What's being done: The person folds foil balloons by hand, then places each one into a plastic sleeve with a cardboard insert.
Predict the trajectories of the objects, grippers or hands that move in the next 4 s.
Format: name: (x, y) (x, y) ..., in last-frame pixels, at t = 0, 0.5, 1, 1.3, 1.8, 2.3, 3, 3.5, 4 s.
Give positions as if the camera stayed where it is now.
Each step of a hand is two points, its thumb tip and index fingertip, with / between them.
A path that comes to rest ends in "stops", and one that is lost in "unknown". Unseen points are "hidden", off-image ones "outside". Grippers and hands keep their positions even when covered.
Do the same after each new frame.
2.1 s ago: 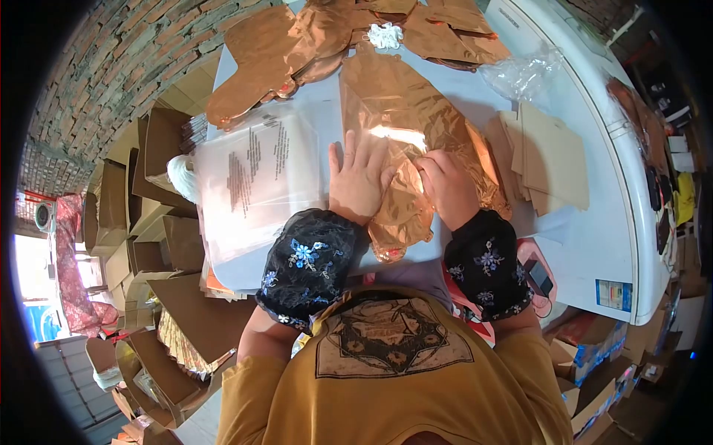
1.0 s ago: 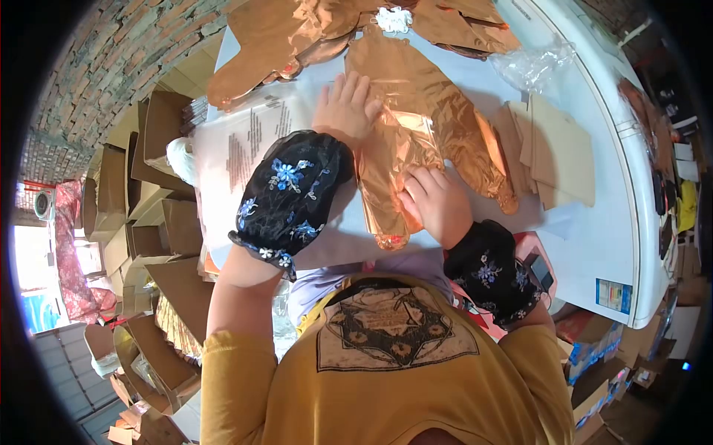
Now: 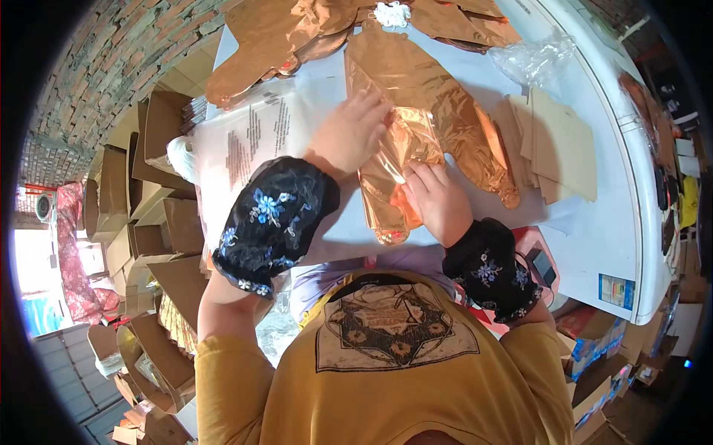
copper foil balloon: (412, 120) (412, 119) (416, 121) (414, 119) (394, 123) stops
left hand: (377, 126)/(385, 100) (398, 161)/(405, 132) (396, 166)/(407, 135) (394, 164)/(402, 133) (375, 144)/(383, 117) (375, 130)/(381, 99) (370, 140)/(386, 126) (369, 138)/(385, 121) (372, 130)/(385, 117)
right hand: (409, 189)/(409, 171) (412, 193)/(411, 178) (501, 181)/(516, 171) (494, 175)/(498, 167) (394, 199)/(402, 186) (384, 205)/(403, 195) (441, 148)/(436, 133) (399, 187)/(403, 150) (383, 180)/(390, 136)

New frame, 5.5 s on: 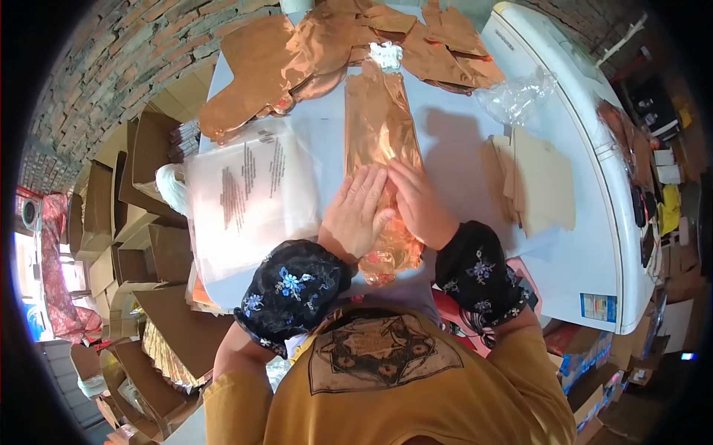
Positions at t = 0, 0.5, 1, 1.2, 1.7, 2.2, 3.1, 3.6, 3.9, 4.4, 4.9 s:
copper foil balloon: (383, 161) (380, 162) (376, 164) (376, 161) (382, 160) (380, 155) (382, 161) (387, 173) (394, 174) (390, 173) (390, 195)
beige cardboard insert: (545, 178) (545, 178) (545, 178) (545, 178) (545, 178) (545, 178) (545, 178) (545, 178) (544, 176) (500, 157) (387, 137)
left hand: (393, 212)/(383, 172) (391, 213)/(384, 174) (390, 213)/(383, 173) (392, 214)/(383, 174) (391, 214)/(383, 175) (391, 213)/(385, 172) (386, 210)/(382, 176) (385, 209)/(382, 185) stops
right hand: (398, 199)/(392, 169) (368, 128)/(390, 100) (339, 134)/(343, 101) (339, 130)/(342, 99) (356, 87)/(355, 67) (396, 169)/(400, 133) (397, 210)/(392, 182) (455, 215)/(447, 199) (519, 211)/(536, 181) (503, 189)/(505, 175) (378, 163)/(368, 154)

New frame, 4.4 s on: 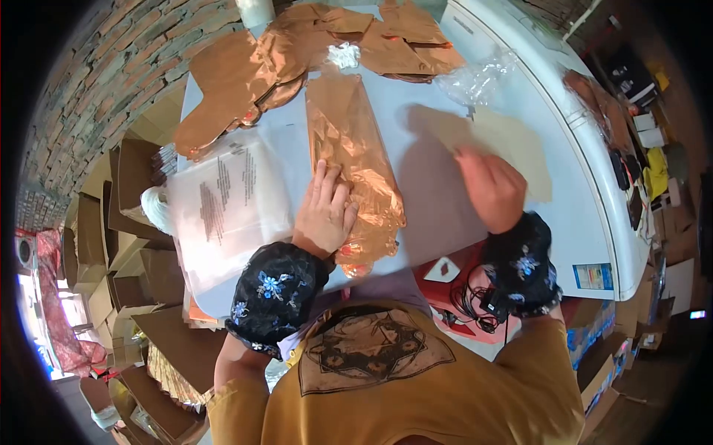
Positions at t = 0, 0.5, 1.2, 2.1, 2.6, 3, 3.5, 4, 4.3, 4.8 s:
copper foil balloon: (354, 167) (357, 188) (354, 198) (357, 198) (358, 188) (361, 193) (342, 140) stops
beige cardboard insert: (459, 136) (350, 134) (342, 141) stops
left hand: (354, 204)/(349, 183) (355, 203)/(349, 182) (323, 248)/(315, 218) (342, 228)/(349, 234) (323, 200)/(319, 169) (331, 197)/(347, 174) (319, 166)/(317, 170) (324, 170)/(315, 170) (316, 178)/(304, 174) (316, 177)/(302, 175)
right hand: (464, 166)/(463, 152) (343, 159)/(332, 153) (343, 160)/(326, 161) (342, 162)/(325, 161) (345, 158)/(326, 160) (347, 156)/(326, 158) (368, 98)/(350, 103) (369, 161)/(384, 149) (370, 159)/(388, 151) (379, 135)/(372, 115)

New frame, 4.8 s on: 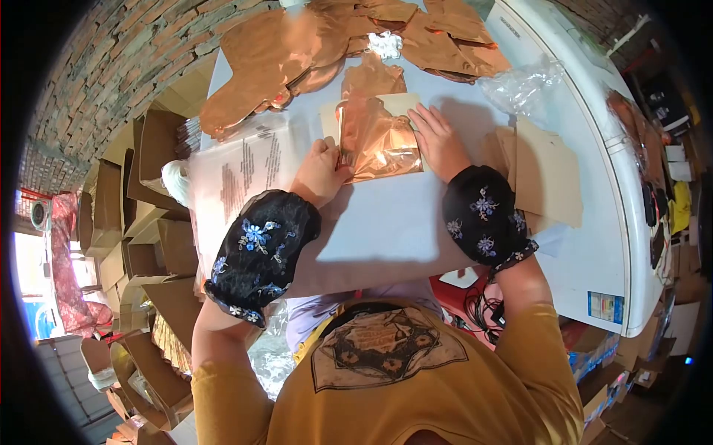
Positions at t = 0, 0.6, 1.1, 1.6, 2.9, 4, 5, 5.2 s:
copper foil balloon: (378, 136) (379, 134) (378, 133) (380, 134) (380, 130) (379, 128) (373, 93) (375, 89)
beige cardboard insert: (374, 136) (374, 134) (374, 134) (381, 137) (382, 134) (386, 135) (376, 159) (380, 150)
left hand: (345, 170)/(331, 166) (344, 172)/(335, 158) (345, 172)/(333, 158) (344, 171)/(335, 157) (350, 155)/(352, 140) (395, 208)/(385, 166) (397, 209)/(386, 172) (394, 208)/(381, 174)
right hand: (416, 134)/(410, 111) (416, 133)/(409, 112) (416, 135)/(412, 115) (421, 137)/(419, 117) (391, 196)/(387, 161) (435, 130)/(443, 116) (396, 146)/(396, 130) (374, 157)/(368, 135)

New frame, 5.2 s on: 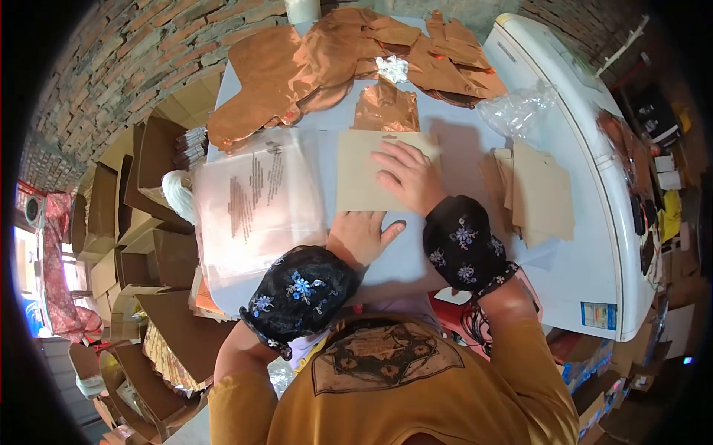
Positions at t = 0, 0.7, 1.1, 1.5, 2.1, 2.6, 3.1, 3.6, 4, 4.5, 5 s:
left hand: (400, 226)/(388, 193) (335, 128)/(332, 124) (353, 123)/(349, 119) (358, 127)/(353, 123) (348, 122)/(347, 121) (353, 117)/(348, 117) (357, 127)/(350, 130) (359, 129)/(367, 107) (361, 123)/(355, 98) (367, 111)/(357, 111) (373, 104)/(375, 104)
right hand: (382, 177)/(377, 155) (379, 185)/(379, 159) stops

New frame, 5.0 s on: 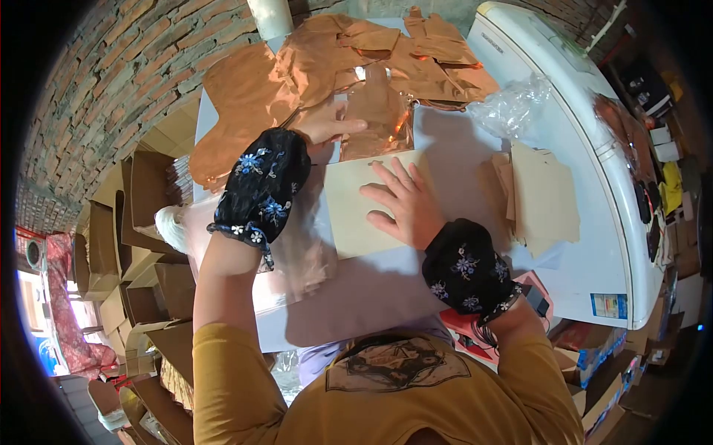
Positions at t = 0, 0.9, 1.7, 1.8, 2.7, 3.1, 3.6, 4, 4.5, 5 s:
copper foil balloon: (377, 122) (377, 120) (382, 125) (387, 131) (388, 183) (386, 180) (382, 183) (385, 184) stops
left hand: (357, 121)/(359, 119) (356, 121)/(354, 123) (359, 134)/(361, 130) (362, 142)/(364, 138) (351, 199)/(366, 181) (354, 188)/(365, 178) (359, 197)/(379, 173) (369, 212)/(383, 176) (368, 213)/(385, 185) (367, 215)/(386, 186)
right hand: (374, 217)/(368, 190) (374, 210)/(369, 178) (373, 210)/(368, 178) (372, 210)/(368, 179) (381, 215)/(386, 198) (389, 214)/(399, 213) (393, 216)/(400, 207) (399, 221)/(402, 214) (425, 197)/(425, 180) (403, 198)/(409, 172)

